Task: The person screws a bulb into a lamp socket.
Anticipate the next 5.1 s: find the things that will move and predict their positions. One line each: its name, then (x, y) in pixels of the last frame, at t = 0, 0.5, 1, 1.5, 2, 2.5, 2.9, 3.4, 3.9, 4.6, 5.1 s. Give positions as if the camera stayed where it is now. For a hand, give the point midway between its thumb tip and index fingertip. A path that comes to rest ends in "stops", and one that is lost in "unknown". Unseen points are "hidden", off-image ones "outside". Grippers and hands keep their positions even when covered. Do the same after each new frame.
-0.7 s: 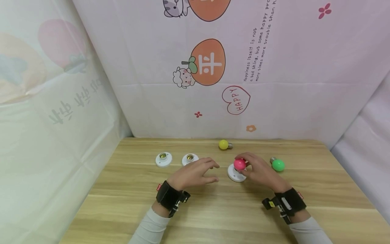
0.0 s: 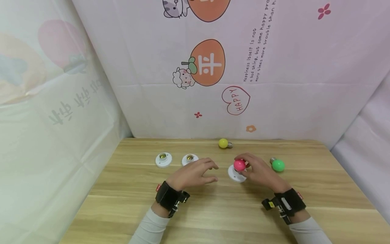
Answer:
green light bulb: (278, 165) (278, 165) (278, 165) (278, 165) (278, 165) (275, 162) (275, 163) (273, 164) (272, 163) (269, 161) (265, 157)
left hand: (222, 175) (215, 170) (208, 164) (203, 163) (201, 163) (199, 162) (199, 163) stops
right hand: (240, 166) (243, 164) (248, 161) (258, 160) (266, 160) (272, 161) (274, 162) (273, 165) (272, 163) (268, 160) (264, 158)

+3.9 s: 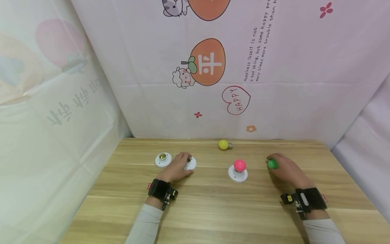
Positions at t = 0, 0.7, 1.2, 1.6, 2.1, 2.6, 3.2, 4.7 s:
green light bulb: (272, 164) (270, 162) (266, 158) (263, 157) (257, 156) (254, 156) (248, 157) (236, 162)
white lamp socket: (190, 163) (191, 163) (191, 163) (192, 163) (194, 163) (197, 163) (201, 164) (210, 167)
left hand: (196, 164) (196, 164) (196, 164) (198, 164) (202, 165) (205, 165) (209, 166) (218, 170)
right hand: (272, 163) (268, 160) (264, 159) (261, 157) (256, 157) (253, 156) (249, 157) (238, 164)

